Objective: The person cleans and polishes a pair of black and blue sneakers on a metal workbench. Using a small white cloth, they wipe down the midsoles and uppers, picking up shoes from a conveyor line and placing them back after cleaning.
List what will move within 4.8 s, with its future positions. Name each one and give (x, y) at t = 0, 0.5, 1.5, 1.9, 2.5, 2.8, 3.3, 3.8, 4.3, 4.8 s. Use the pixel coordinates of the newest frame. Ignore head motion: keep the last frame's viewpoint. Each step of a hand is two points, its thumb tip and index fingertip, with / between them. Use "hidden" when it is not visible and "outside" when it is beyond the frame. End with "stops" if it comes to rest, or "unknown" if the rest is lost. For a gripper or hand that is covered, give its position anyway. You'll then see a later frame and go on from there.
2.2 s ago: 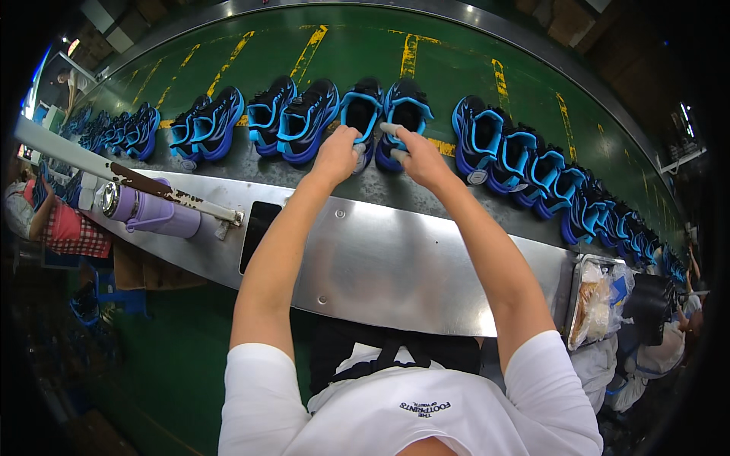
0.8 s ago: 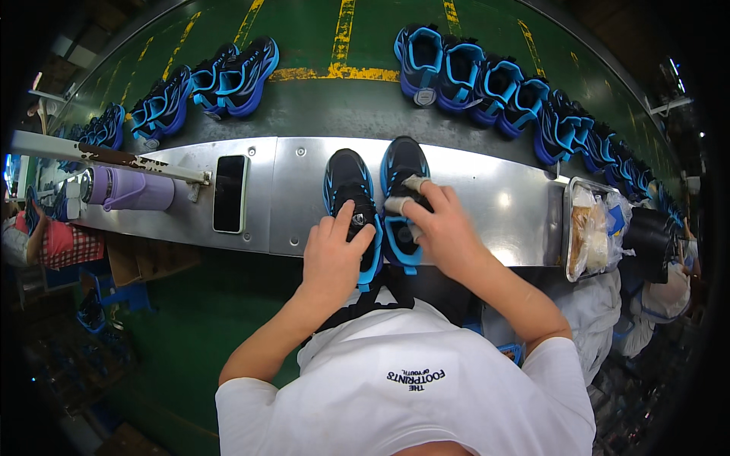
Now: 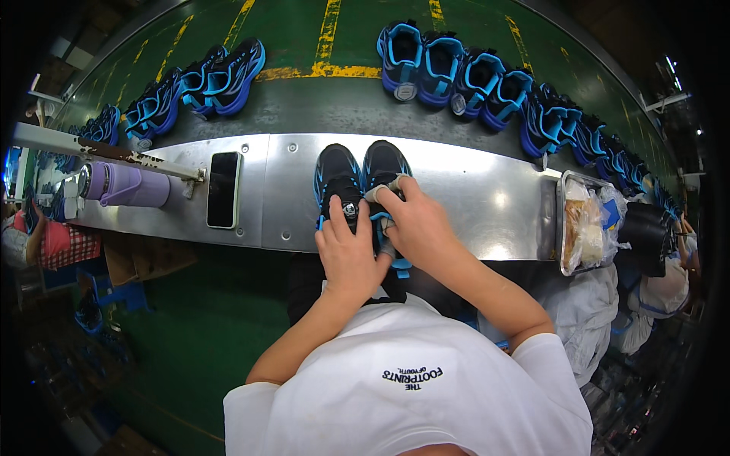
black and blue sneaker: (340, 196) (342, 191) (355, 206) (359, 208) (367, 209) (369, 213) (373, 209) (376, 213) (382, 213) (394, 210)
black and blue sneaker: (388, 199) (413, 199) (417, 209) (423, 210) (436, 210) (440, 212) (442, 215) (454, 222) (465, 224) (476, 228)
left hand: (382, 249)/(363, 202) (386, 244)/(376, 201) (373, 219)/(376, 191) (388, 221)/(382, 190) (388, 228)/(398, 202) (394, 228)/(401, 207) (402, 227)/(409, 209) (414, 225)/(415, 204) (418, 231)/(421, 207) (464, 276)/(470, 268)
right hand: (392, 226)/(378, 198) (402, 230)/(398, 201) (425, 228)/(412, 209) (430, 227)/(420, 207) (443, 233)/(433, 212) (447, 234)/(437, 219) (446, 240)/(437, 222) (457, 242)/(444, 211) (468, 249)/(457, 218) (479, 253)/(466, 217)

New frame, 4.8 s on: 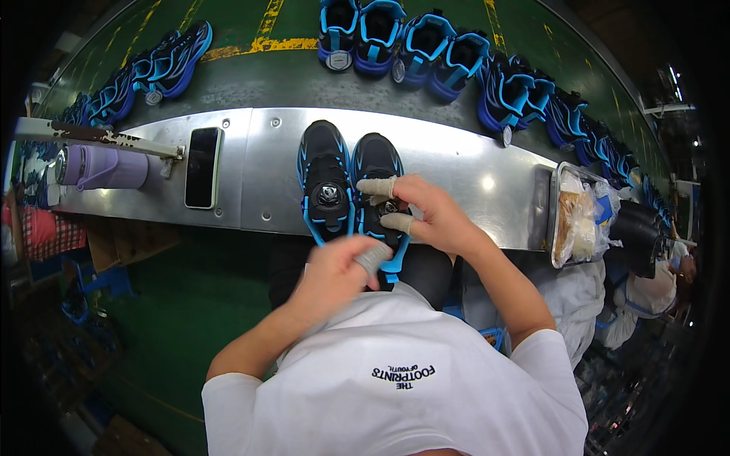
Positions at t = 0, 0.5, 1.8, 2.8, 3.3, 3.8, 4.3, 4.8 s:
black and blue sneaker: (326, 186) (326, 186) (326, 186) (326, 186) (352, 189) (359, 188) (369, 194) (371, 200)
black and blue sneaker: (380, 201) (391, 201) (420, 201) (439, 210) (433, 206) (439, 205) (443, 219) (441, 225)
left hand: (368, 256)/(378, 247) (391, 240)/(403, 235) (423, 250)/(430, 244) (416, 227)/(427, 208) (386, 210)/(392, 191) (390, 211)/(402, 186) (394, 215)/(399, 186) (395, 225)/(398, 192)
right hand: (386, 230)/(365, 187) (394, 227)/(373, 189) (415, 224)/(412, 182) (444, 233)/(434, 189) (422, 229)/(422, 194) (435, 227)/(430, 199) (428, 181)/(420, 153) (415, 180)/(403, 154)

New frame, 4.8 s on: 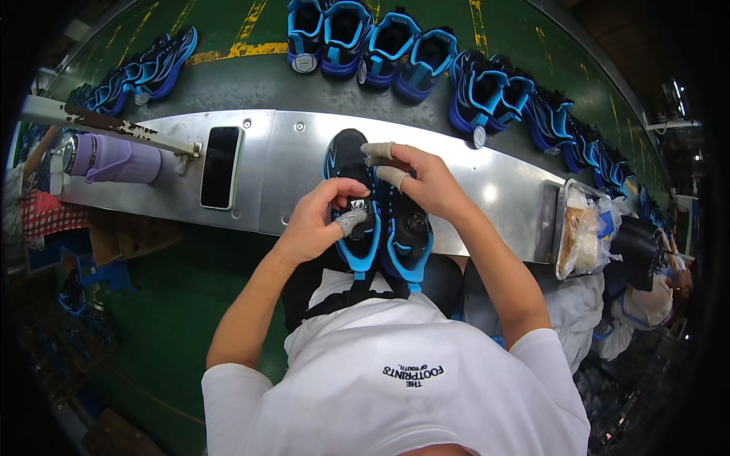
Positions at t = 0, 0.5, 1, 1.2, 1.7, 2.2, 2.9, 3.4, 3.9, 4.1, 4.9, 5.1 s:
black and blue sneaker: (354, 199) (356, 192) (272, 173) (242, 39) outside (318, 45) stops
black and blue sneaker: (404, 219) (407, 204) (369, 219) (341, 123) (399, 5) (246, 69) stops
black and blue sneaker: (306, 32) (306, 32) (306, 32) (306, 32) (306, 32) (306, 32) (135, 33) (156, 169) (164, 198) (167, 194) (188, 186) (191, 185)
black and blue sneaker: (344, 39) (344, 39) (344, 39) (344, 39) (344, 39) (344, 39) (165, 26) (201, 164) (220, 194) (223, 191) (247, 187) (249, 187)
black and blue sneaker: (388, 49) (388, 49) (388, 49) outside outside (326, 43) stops
black and blue sneaker: (425, 65) (425, 65) (425, 65) outside (514, 13) (360, 56) stops
black and blue sneaker: (476, 95) (476, 95) (476, 95) (476, 95) (550, 22) (397, 75) stops
black and blue sneaker: (511, 101) (511, 101) (511, 101) (511, 101) (568, 27) (439, 66) stops
left hand: (359, 217)/(362, 186) (379, 281)/(387, 264) (344, 208)/(338, 243) (293, 68)/(294, 119) outside (590, 162)/(596, 155) (116, 57)/(114, 49) (129, 217)/(129, 207) (136, 206)/(131, 185) (142, 208)/(141, 184) (180, 229)/(175, 201) (190, 224)/(180, 199)
right hand: (379, 174)/(369, 150) (354, 217)/(343, 191) (316, 35)/(360, 25) (328, 11)/(360, 8) (494, 4)/outside (622, 197)/(603, 169) (114, 60)/(113, 43) (143, 211)/(134, 195) (166, 204)/(145, 178) (168, 198)/(153, 172) (195, 209)/(177, 187) (197, 214)/(179, 191)

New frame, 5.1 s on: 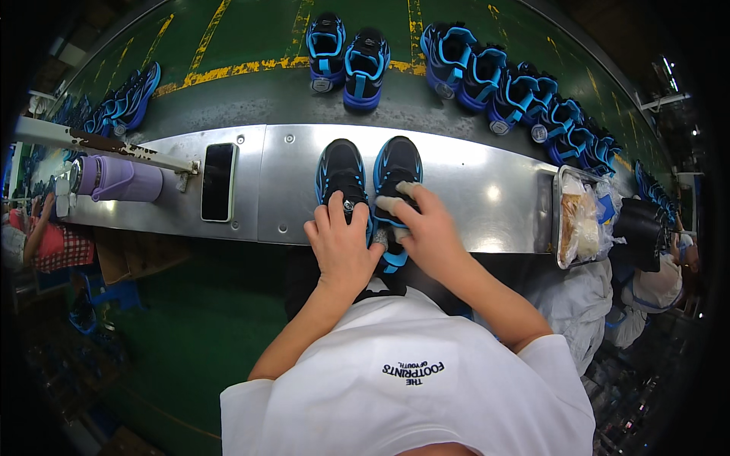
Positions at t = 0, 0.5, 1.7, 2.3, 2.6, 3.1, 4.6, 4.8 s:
black and blue sneaker: (342, 196) (346, 197) (368, 222) (353, 211) stops
black and blue sneaker: (397, 199) (428, 208) (472, 223) (459, 209) (463, 208) (456, 210) (441, 195) (434, 195)
left hand: (370, 244)/(362, 213) (384, 247)/(382, 206) (428, 252)/(442, 241) (460, 254)/(465, 242) (463, 236)/(467, 236) (454, 246)/(456, 245) (444, 234)/(451, 228) (436, 234)/(446, 224)
right hand: (404, 230)/(387, 203) (420, 251)/(414, 226) (476, 235)/(478, 220) (465, 227)/(458, 210) (481, 212)/(467, 192) (469, 231)/(454, 212) (444, 214)/(432, 200) (435, 219)/(420, 208)

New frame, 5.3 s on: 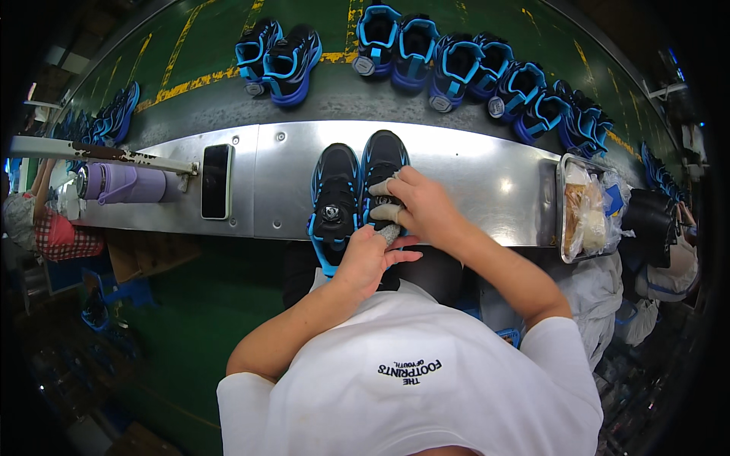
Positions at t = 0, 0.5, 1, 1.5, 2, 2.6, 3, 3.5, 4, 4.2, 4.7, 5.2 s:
black and blue sneaker: (334, 205) (334, 205) (334, 205) (334, 205) (334, 205) (334, 205) (334, 205) (341, 212) (349, 216) (340, 184) (347, 174) (355, 176)
black and blue sneaker: (386, 189) (397, 193) (415, 195) (419, 195) (410, 188) (405, 196) (395, 195) (386, 198) (402, 186) stops
left hand: (394, 229)/(405, 222) (421, 234)/(431, 231) (451, 205)/(435, 199) (456, 205)/(441, 198) (449, 198)/(440, 185) (429, 213)/(437, 194) (398, 205)/(420, 190) (336, 213)/(337, 189) (358, 210)/(341, 184) (332, 159)/(323, 140) (340, 133)/(346, 111) (360, 135)/(356, 112)
right hand: (384, 215)/(373, 196) (414, 214)/(406, 192) (446, 227)/(449, 167) (453, 219)/(456, 166) (446, 207)/(443, 160) (436, 221)/(434, 169) (415, 198)/(411, 157) (367, 157)/(364, 131) (319, 146)/(318, 133) (302, 100)/(299, 89) (315, 79)/(312, 76) (323, 80)/(321, 78)

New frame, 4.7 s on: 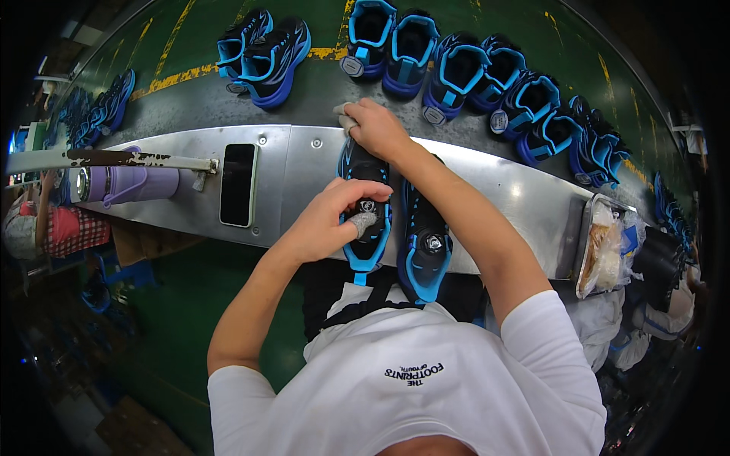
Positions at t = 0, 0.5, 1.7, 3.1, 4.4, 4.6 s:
black and blue sneaker: (365, 202) (375, 207) (401, 249) (414, 283) (498, 220) outside
black and blue sneaker: (425, 234) (425, 234) (425, 234) (425, 234) (539, 186) (555, 98)
black and blue sneaker: (409, 55) (409, 55) (409, 55) (409, 55) (628, 100) (628, 95)
black and blue sneaker: (454, 78) (454, 78) (454, 78) (454, 78) (667, 132) (664, 119)
black and blue sneaker: (495, 73) (495, 73) (495, 73) (495, 73) (680, 121) hidden
left hand: (371, 222)/(381, 193) (397, 236)/(396, 203) (403, 329)/(419, 319) (408, 360)/(408, 353) (648, 332)/(614, 290) (601, 56)/(557, 58)
right hand: (344, 121)/(340, 114) (354, 126)/(351, 120) (417, 320)/(413, 296) (429, 347)/(419, 319) (619, 152)/(634, 151) (619, 149)/(630, 142)

